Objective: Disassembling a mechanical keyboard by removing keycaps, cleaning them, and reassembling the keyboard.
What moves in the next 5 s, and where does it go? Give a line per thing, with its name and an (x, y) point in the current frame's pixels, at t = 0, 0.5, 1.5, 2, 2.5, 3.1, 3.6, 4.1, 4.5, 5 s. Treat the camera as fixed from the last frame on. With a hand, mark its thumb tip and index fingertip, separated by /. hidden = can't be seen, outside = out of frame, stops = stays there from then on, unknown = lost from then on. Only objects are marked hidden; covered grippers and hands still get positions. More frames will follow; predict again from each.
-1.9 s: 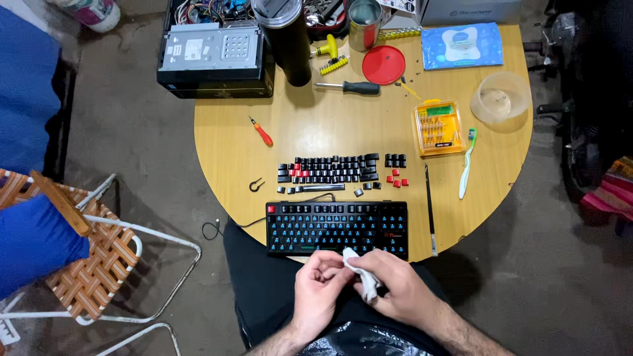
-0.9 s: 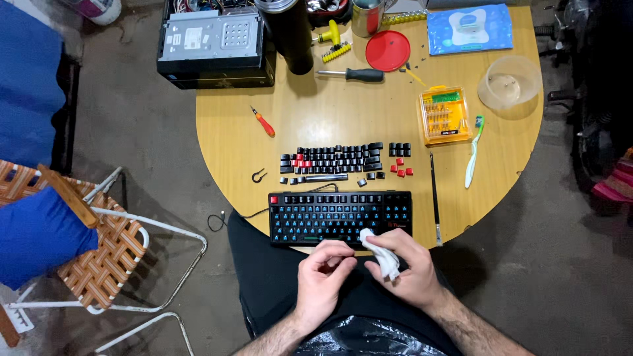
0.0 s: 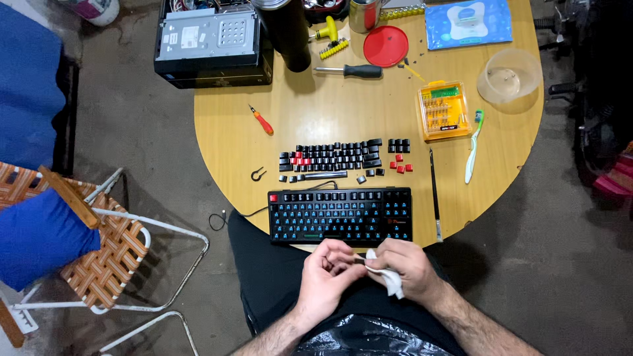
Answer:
white cleaning wipe: (387, 277) (358, 258) (366, 264) (368, 264) (393, 252) (377, 261) (375, 261) (365, 263) stops
black keycap: (360, 261) hidden hidden hidden (348, 246) (352, 247) (350, 250) (282, 214) hidden hidden
left hand: (366, 270)/(351, 254) (362, 268)/(345, 248) (359, 268)/(350, 242) (358, 266)/(348, 248) (352, 253)/(345, 232) (363, 255)/(350, 243) (355, 254)/(350, 247) (284, 221)/(286, 219) (281, 213)/(281, 213) (280, 211)/(280, 212)
right hand: (364, 269)/(373, 266) (366, 267)/(351, 252) (360, 275)/(355, 257) (360, 273)/(357, 257) (371, 245)/(379, 252) (359, 244)/(358, 258) (358, 253)/(362, 262) (347, 260)/(341, 257) stops

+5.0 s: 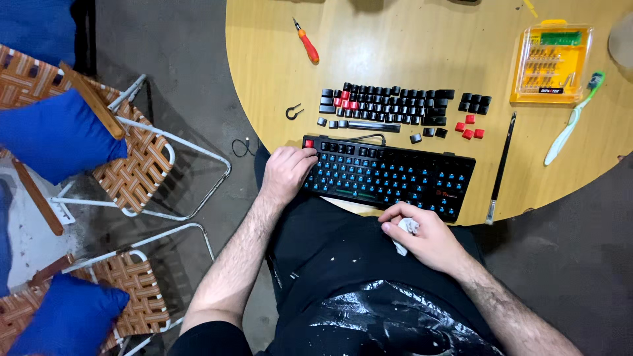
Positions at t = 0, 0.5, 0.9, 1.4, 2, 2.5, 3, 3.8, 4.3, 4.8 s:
white cleaning wipe: (405, 231) (406, 231) (405, 229) (405, 226) (410, 217) (404, 219) (407, 257) (406, 262) (408, 271) (416, 264)
black keycap: (347, 86) (347, 86) (347, 86) (344, 87) (346, 124) (393, 237) hidden hidden hidden hidden
left hand: (316, 158)/(315, 159) (316, 160)/(316, 160) (333, 120)/(333, 119) (347, 77)/(346, 82) (373, 128)/(371, 117) (393, 247)/(392, 230) (399, 255)/(380, 233) (399, 252)/(384, 232) (397, 256)/(386, 229) (405, 259)/(406, 244)
right hand: (386, 227)/(380, 224) (385, 226)/(381, 223) (384, 223)/(381, 220) (384, 218)/(382, 220) (409, 228)/(399, 203) (414, 227)/(401, 214) (401, 260)/(399, 248) (400, 261)/(388, 244) (400, 258)/(385, 249) (411, 272)/(405, 252)

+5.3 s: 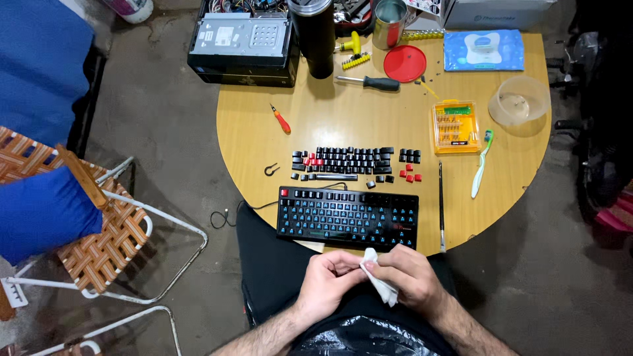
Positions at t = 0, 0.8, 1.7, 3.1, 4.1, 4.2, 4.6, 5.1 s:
white cleaning wipe: (379, 279) (377, 274) (379, 277) (379, 244) stops
left hand: (370, 273)/(369, 264) (371, 276)/(362, 257) (371, 270)/(356, 243) (311, 219)/(317, 217) (300, 217)/(298, 214) (303, 222)/(300, 219) (308, 231)/(297, 221) (313, 229)/(302, 215)
right hand: (371, 275)/(367, 264) (364, 267)/(361, 260) (370, 265)/(371, 267) (362, 248)/(361, 253) stops

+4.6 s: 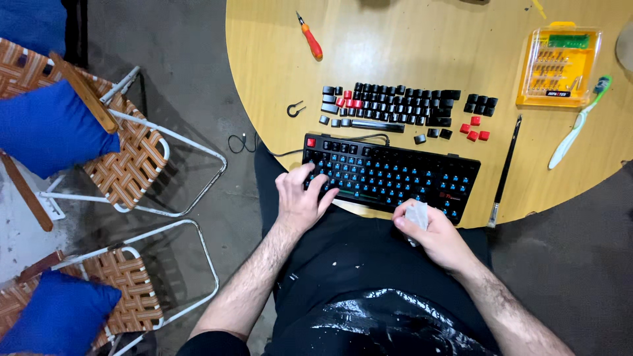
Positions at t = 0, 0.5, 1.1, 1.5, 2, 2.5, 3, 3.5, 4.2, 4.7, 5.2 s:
white cleaning wipe: (416, 217) (415, 216) (417, 214) (420, 211) (427, 212) (395, 235) (406, 255) (414, 235) (399, 259) (431, 239) (399, 272)
black keycap: (358, 86) (358, 86) (355, 87) (353, 88) (398, 209) (394, 217) (390, 225) (386, 233) (387, 239) stops
left hand: (335, 190)/(324, 177) (341, 188)/(330, 170) (356, 87)/(352, 86) (356, 87)/(357, 80) (394, 214)/(401, 201) (396, 246)/(380, 225) (396, 253)/(375, 233) (383, 238)/(382, 228) (391, 249)/(376, 227) (395, 251)/(393, 226) (383, 253)/(381, 218)
right hand: (396, 219)/(394, 224) (395, 218)/(392, 223) (396, 217)/(394, 219) (401, 211)/(397, 217) (425, 209)/(433, 191) (394, 245)/(390, 228) (392, 254)/(397, 248) (415, 237)/(415, 221) (389, 254)/(386, 239) (422, 230)/(416, 232) (386, 263)/(381, 249)

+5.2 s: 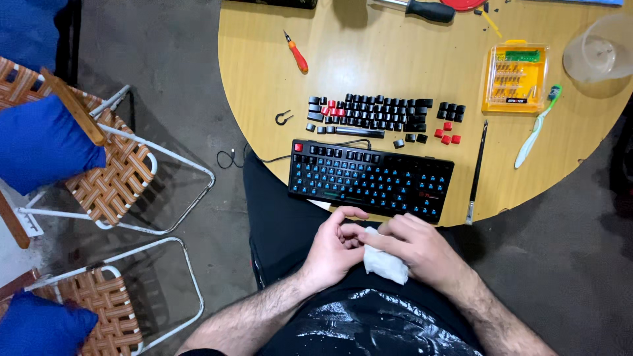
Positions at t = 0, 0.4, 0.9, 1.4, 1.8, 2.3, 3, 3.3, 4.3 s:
white cleaning wipe: (385, 261) (413, 244) (409, 232) (400, 256) (395, 240) (395, 229) (387, 233) (387, 233) (389, 224)
black keycap: (375, 231) (377, 228) (371, 227) (373, 234) (374, 223) (349, 192) (322, 158) (323, 157) hidden
left hand: (370, 249)/(367, 216) (372, 232)/(374, 222) (374, 237)/(368, 213) (381, 246)/(365, 218) (374, 228)/(364, 219) (378, 229)/(378, 227) (317, 165)/(320, 164) (320, 165)/(321, 164) (352, 95)/(349, 96)
right hand: (373, 253)/(368, 240) (391, 251)/(387, 227) (383, 227)/(388, 210) (380, 253)/(387, 242) (382, 231)/(371, 225) (381, 226)/(374, 233) (374, 235)/(368, 234) (375, 234)/(368, 233) (374, 226)/(374, 228)

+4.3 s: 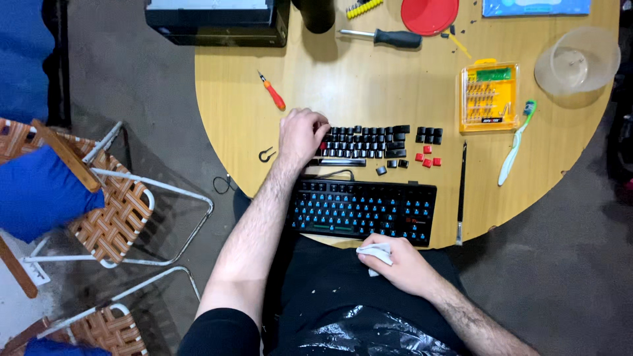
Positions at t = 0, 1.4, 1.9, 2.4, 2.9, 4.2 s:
white cleaning wipe: (376, 254) (365, 282) (381, 268) (360, 272) (376, 282) (378, 274)
black keycap: (323, 129) hidden (354, 269) hidden hidden hidden
left hand: (329, 124)/(327, 125) (365, 280)/(349, 261) (359, 268)/(350, 258) (366, 278)/(347, 255) (372, 280)/(350, 259) (360, 265)/(346, 251)
right hand: (360, 258)/(362, 259) (363, 283)/(351, 267) (375, 277)/(368, 265) (365, 285)/(349, 267) (369, 283)/(373, 272) (367, 270)/(370, 263)

